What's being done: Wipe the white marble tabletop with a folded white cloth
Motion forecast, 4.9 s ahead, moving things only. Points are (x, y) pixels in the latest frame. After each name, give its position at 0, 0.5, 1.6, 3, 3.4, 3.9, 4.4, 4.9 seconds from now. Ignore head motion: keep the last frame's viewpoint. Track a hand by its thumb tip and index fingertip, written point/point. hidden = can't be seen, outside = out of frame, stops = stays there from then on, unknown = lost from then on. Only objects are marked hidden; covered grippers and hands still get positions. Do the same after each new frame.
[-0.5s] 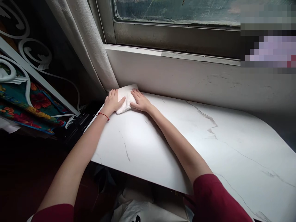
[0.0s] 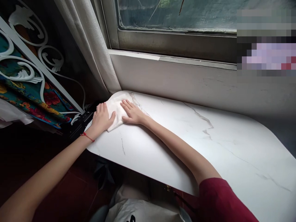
folded white cloth: (116, 112) (113, 138) (149, 103) (164, 136) (167, 146) (170, 115) (186, 109) (198, 126)
left hand: (114, 112)/(106, 103) (112, 139)/(102, 126) (147, 104)/(141, 96) (161, 135)/(157, 118) (164, 144)/(162, 126) (168, 115)/(163, 103) (184, 109)/(179, 99) (194, 124)/(192, 110)
right hand: (121, 118)/(121, 103) (123, 147)/(121, 125) (151, 111)/(154, 98) (169, 149)/(175, 129) (170, 158)/(175, 138) (173, 123)/(176, 112) (190, 117)/(192, 108) (201, 135)/(206, 124)

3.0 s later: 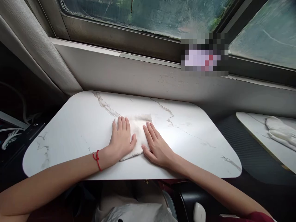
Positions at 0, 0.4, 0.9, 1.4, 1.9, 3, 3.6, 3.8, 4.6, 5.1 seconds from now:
folded white cloth: (136, 135) (140, 144) (139, 113) (152, 106) (163, 118) (179, 138) (176, 109) (175, 107) (195, 108) (196, 111)
left hand: (133, 134)/(127, 119) (137, 143)/(133, 125) (137, 113)/(132, 103) (150, 106)/(145, 97) (160, 117)/(156, 106) (176, 139)/(174, 123) (176, 109)/(171, 100) (176, 107)/(170, 98) (198, 110)/(190, 101) (200, 113)/(193, 102)
right hand: (143, 146)/(144, 126) (144, 155)/(146, 134) (143, 120)/(145, 110) (156, 112)/(157, 104) (166, 126)/(168, 115) (184, 150)/(189, 132) (179, 115)/(179, 105) (179, 112)/(179, 103) (199, 110)/(196, 105) (200, 112)/(199, 108)

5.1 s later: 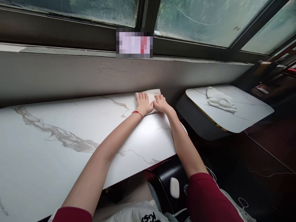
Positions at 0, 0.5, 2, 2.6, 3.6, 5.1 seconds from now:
folded white cloth: (150, 101) (149, 113) (149, 101) (134, 102) (62, 116) outside
left hand: (151, 102)/(145, 93) (149, 116)/(145, 105) (152, 102)/(146, 94) (133, 103)/(128, 95) (56, 119)/(49, 113) outside
right hand: (153, 101)/(153, 97) (152, 118)/(155, 110) (154, 100)/(156, 94) (137, 102)/(140, 95) (66, 114)/(72, 104) (3, 137)/(2, 124)

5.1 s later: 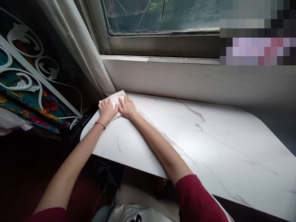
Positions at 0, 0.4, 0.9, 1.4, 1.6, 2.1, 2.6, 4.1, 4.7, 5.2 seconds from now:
folded white cloth: (114, 104) (119, 105) (130, 112) (152, 115) (169, 119) (213, 133) (260, 148) (286, 179) (234, 170) (185, 160)
left hand: (116, 105)/(109, 99) (120, 108)/(115, 101) (130, 113)/(124, 105) (153, 117)/(147, 107) (170, 121)/(163, 109) (215, 134)/(208, 119) (262, 149)/(253, 130) (284, 182)/(278, 158) (230, 176)/(227, 153) (181, 165)/(181, 146)
right hand: (119, 105)/(119, 98) (124, 110)/(125, 101) (135, 118)/(135, 107) (159, 124)/(159, 112) (175, 128)/(175, 116) (220, 144)/(219, 130) (270, 164)/(268, 149) (293, 200)/outside (239, 190)/(246, 168) (186, 173)/(191, 157)

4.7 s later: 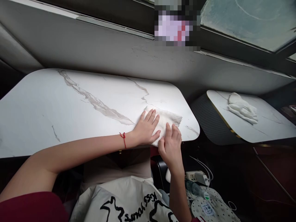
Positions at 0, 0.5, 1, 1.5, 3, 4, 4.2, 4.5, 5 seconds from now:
folded white cloth: (161, 126) (130, 130) (108, 129) (70, 128) (59, 83) (65, 86) (62, 106) (59, 134) (65, 116)
left hand: (160, 131)/(158, 116) (127, 135)/(127, 119) (106, 129)/(104, 116) (70, 130)/(66, 116) (55, 84)/(49, 76) (61, 91)/(55, 81) (60, 112)/(52, 99) (55, 140)/(50, 119) (63, 119)/(57, 105)
right hand: (163, 137)/(166, 122) (131, 139)/(134, 125) (110, 138)/(109, 119) (74, 138)/(72, 117) (59, 90)/(58, 79) (66, 96)/(63, 83) (66, 117)/(61, 101) (60, 149)/(55, 126) (67, 126)/(62, 108)

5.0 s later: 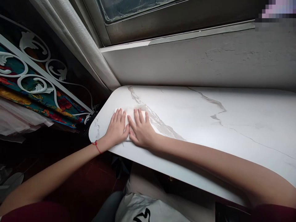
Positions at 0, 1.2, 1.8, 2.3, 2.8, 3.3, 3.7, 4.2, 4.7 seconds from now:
folded white cloth: (129, 123) (146, 91) (148, 104) (147, 138) (155, 142) (162, 116) (168, 105) (171, 95) (172, 94)
left hand: (128, 125)/(125, 112) (146, 93)/(141, 85) (148, 108)/(145, 97) (145, 142)/(144, 126) (154, 146)/(153, 128) (160, 118)/(158, 105) (167, 98)/(167, 92) (171, 88)/(170, 84) (170, 89)/(169, 84)
right hand: (130, 132)/(128, 116) (148, 97)/(146, 88) (150, 112)/(149, 100) (149, 150)/(147, 131) (160, 157)/(154, 136) (163, 126)/(161, 109) (171, 102)/(167, 100) (174, 91)/(170, 88) (173, 91)/(169, 84)

